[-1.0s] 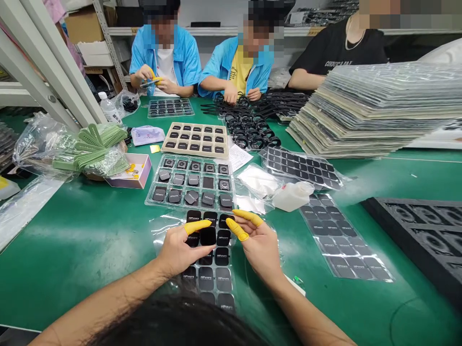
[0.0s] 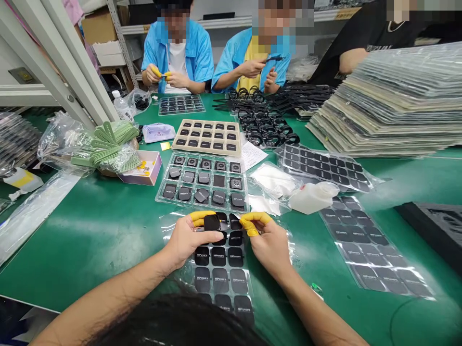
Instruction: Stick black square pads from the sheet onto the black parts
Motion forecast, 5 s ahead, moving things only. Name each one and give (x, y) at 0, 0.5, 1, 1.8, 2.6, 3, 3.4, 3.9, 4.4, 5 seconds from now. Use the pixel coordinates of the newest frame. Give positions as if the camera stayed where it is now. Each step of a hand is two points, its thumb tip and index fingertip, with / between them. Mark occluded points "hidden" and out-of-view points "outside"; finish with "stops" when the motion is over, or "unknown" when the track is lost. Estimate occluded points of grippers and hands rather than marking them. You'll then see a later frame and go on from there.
black square part: (212, 223) (215, 229) (220, 238) (220, 239) (220, 236) (224, 242) (223, 243) (221, 181) stops
black square part: (236, 184) (236, 184) (236, 184) (236, 184) (236, 184) (236, 184) (236, 184) (235, 184) (233, 185) (215, 235)
black square logo pad: (235, 222) (266, 237) (224, 239) (221, 238) (220, 236) (224, 242) (223, 243) (221, 181) stops
clear sheet of black pads: (219, 263) (215, 267) (214, 273) (214, 275) (213, 273) (215, 276) (213, 276) (215, 263) stops
left hand: (225, 237)/(219, 218) (222, 241)/(218, 219) (221, 249)/(225, 228) (221, 248)/(226, 229) (227, 249)/(223, 226) (229, 255)/(228, 231) (227, 255)/(227, 231) (229, 254)/(228, 227) (226, 246)/(226, 227) (227, 250)/(222, 225)
right hand: (239, 215)/(239, 221) (259, 230)/(260, 236) (221, 231)/(229, 234) (218, 231)/(226, 234) (222, 229)/(225, 228) (216, 230)/(223, 237) (210, 236)/(222, 240) (226, 172)/(228, 173) (224, 185)/(239, 186) (214, 230)/(219, 231)

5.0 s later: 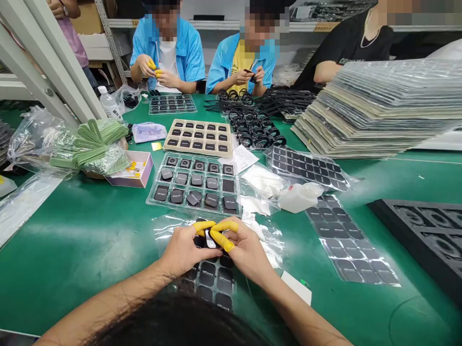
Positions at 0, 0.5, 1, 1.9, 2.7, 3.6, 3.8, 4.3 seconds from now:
black square logo pad: hidden hidden hidden hidden hidden (221, 227) (221, 228) (251, 235)
clear sheet of black pads: (207, 268) (207, 270) (207, 271) (206, 273) (207, 276) (209, 274) (212, 272) (219, 282)
small white wipe: (253, 222) (246, 219) (238, 215) (214, 242) (207, 245) hidden hidden (248, 224)
right hand: (208, 234)/(213, 234) (236, 236)/(241, 226) (238, 226)/(234, 225) (218, 240)/(213, 241) (214, 235)/(212, 241) (222, 229)/(223, 220) (224, 228)/(222, 224) (250, 232)/(248, 239)

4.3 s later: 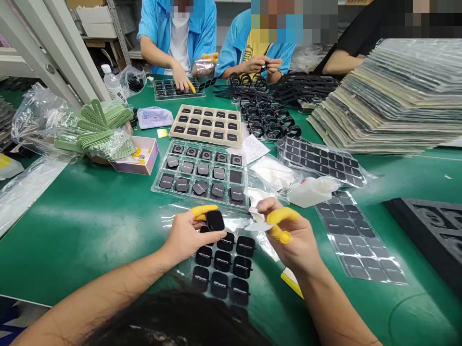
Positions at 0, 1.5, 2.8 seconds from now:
black square part: (215, 221) (219, 230) (230, 216)
black square logo pad: (258, 226) (219, 229) (230, 216)
left hand: (225, 235)/(218, 211) (221, 240)/(223, 219) (226, 244)/(221, 217)
right hand: (259, 223)/(254, 230) (220, 224)/(224, 225) (226, 202)/(229, 200)

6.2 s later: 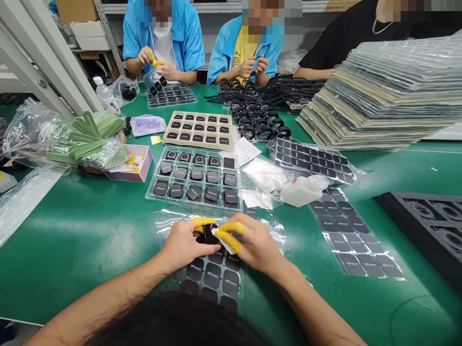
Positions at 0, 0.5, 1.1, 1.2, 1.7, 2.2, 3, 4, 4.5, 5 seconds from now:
black square part: (211, 234) (212, 235) (212, 241) (213, 243) (215, 248) (213, 245) (209, 234) (210, 235) stops
black square logo pad: hidden hidden (219, 222) (218, 223) (222, 221) (220, 216) (220, 234) (216, 236) stops
clear sheet of black pads: (212, 274) (216, 273) (234, 275) (237, 278) (237, 281) (238, 280) (224, 279) stops
small white wipe: (222, 240) (224, 220) stops
left hand: (216, 248)/(216, 226) (221, 248)/(216, 226) (217, 246)/(220, 232) (217, 246)/(221, 233) (218, 258)/(222, 234) (222, 265)/(222, 235) (217, 247)/(217, 224) stops
right hand: (214, 231)/(212, 234) (229, 234)/(217, 220) (224, 228)/(219, 222) (222, 229)/(220, 226) (220, 226)/(219, 228) (224, 219)/(223, 224) (215, 233)/(223, 229) (211, 238)/(222, 233) (206, 238)/(220, 233) (207, 237)/(218, 232)

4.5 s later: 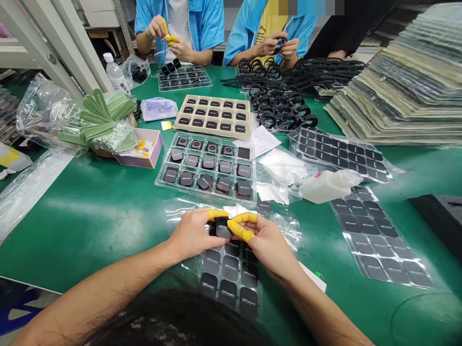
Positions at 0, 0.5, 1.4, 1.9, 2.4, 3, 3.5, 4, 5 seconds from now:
black square part: (222, 227) (223, 227) (223, 226) (244, 195) (243, 150) stops
black square part: (227, 150) (227, 150) (227, 150) (227, 150) (227, 150) (215, 224) (219, 221) (223, 234) (220, 224)
black square logo pad: (224, 228) (223, 227) (223, 224) (244, 195) (243, 150) stops
black square logo pad: hidden hidden hidden (252, 231) (251, 230) (253, 229) (254, 228) (260, 246) hidden
clear sheet of black pads: (230, 268) (230, 268) (231, 270) (231, 249) (230, 245) (228, 261) (231, 256) (231, 267) (230, 262)
small white wipe: (235, 210) (235, 210) (235, 210) (235, 210) (235, 210) (235, 210) (235, 210) (233, 213) (227, 220)
left hand: (224, 238)/(229, 217) (224, 238)/(229, 217) (227, 241)/(227, 221) (222, 230)/(230, 209) (220, 228)/(230, 213) (224, 240)/(220, 204) (228, 237)/(224, 213) (229, 250)/(229, 227) (230, 240)/(227, 218)
right hand: (218, 228)/(231, 224) (219, 227)/(230, 223) (213, 225)/(222, 225) (236, 180)/(239, 184) (219, 152)/(228, 150) (215, 223)/(215, 218) (262, 202)/(258, 202) unknown

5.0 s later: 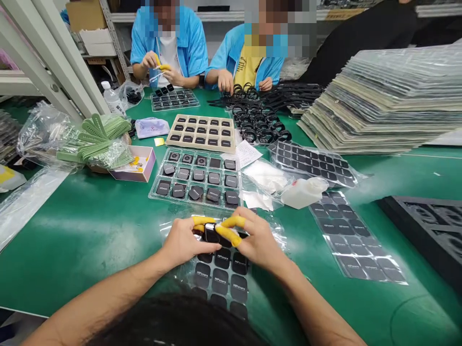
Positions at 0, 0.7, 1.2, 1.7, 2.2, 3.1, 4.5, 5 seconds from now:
black square part: (212, 234) (211, 236) (207, 226) (204, 222) (212, 234) (215, 237) (215, 236) (223, 167)
black square logo pad: hidden hidden (237, 229) (237, 225) (225, 237) (216, 238) (215, 236) (221, 166)
small white wipe: (215, 228) (220, 226) (238, 212) stops
left hand: (220, 248)/(217, 227) (218, 247)/(216, 229) (213, 233)/(208, 216) (213, 230)/(204, 211) (217, 248)/(218, 226) (217, 248)/(222, 228) (221, 250)/(223, 230) (215, 243)/(223, 222)
right hand: (216, 226)/(216, 231) (214, 222)/(215, 226) (234, 223)/(234, 213) (232, 218)/(237, 220) (220, 234)/(228, 228) (211, 236)/(220, 231) (207, 228)/(217, 234) (217, 158)/(223, 165)

